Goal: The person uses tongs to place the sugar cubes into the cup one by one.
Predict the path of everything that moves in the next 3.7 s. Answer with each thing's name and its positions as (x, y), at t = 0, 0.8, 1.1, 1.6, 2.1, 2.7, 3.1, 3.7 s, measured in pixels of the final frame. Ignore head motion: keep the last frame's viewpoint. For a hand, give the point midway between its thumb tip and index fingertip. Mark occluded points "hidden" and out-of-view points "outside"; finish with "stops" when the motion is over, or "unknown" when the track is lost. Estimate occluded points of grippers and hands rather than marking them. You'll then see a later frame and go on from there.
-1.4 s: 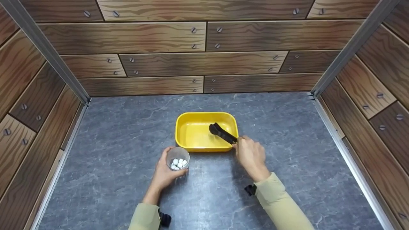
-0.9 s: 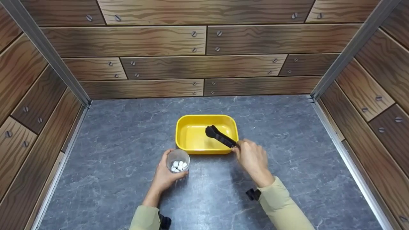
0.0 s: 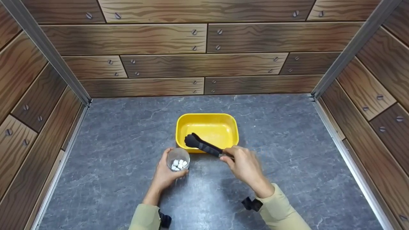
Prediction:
black tongs: (206, 146) (206, 149) (214, 144) (233, 139) (252, 135) (260, 142) stops
right hand: (227, 159) (225, 160) (233, 154) (251, 151) (267, 149) (274, 154) stops

